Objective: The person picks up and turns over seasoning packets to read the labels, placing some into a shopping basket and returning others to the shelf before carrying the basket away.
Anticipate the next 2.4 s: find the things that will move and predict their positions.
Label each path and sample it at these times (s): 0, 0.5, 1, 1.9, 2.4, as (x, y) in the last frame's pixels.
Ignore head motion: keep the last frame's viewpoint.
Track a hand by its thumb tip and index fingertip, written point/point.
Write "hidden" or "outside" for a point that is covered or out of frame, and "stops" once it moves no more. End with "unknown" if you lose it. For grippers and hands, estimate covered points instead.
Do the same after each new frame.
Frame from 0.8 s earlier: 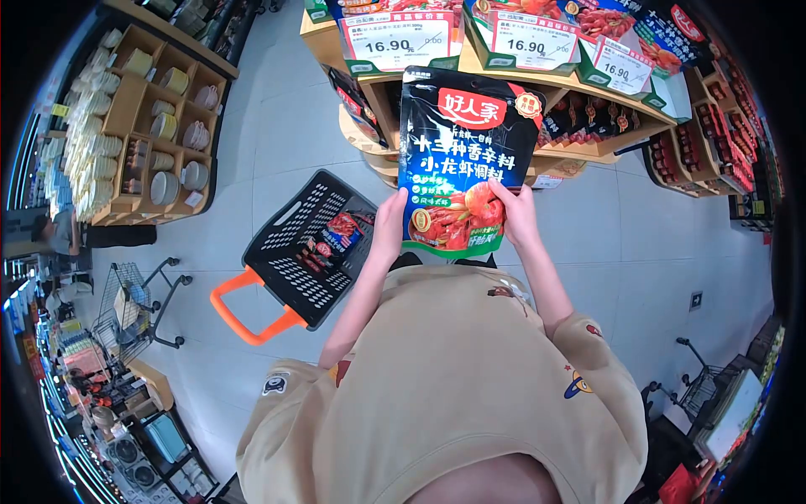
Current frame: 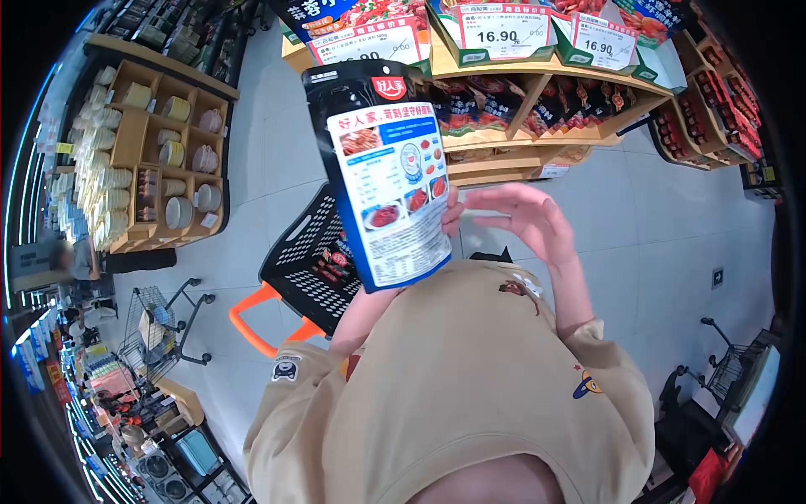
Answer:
dark blue crayfish seasoning packet: (384, 174) (432, 174) (520, 176) outside outside
left hand: (426, 189)/(449, 201) (462, 193)/(495, 221) (461, 193)/(475, 194) outside (441, 64)/(433, 41)
right hand: (554, 198)/(486, 194) (594, 215)/(539, 208) (553, 228)/(551, 207) outside outside

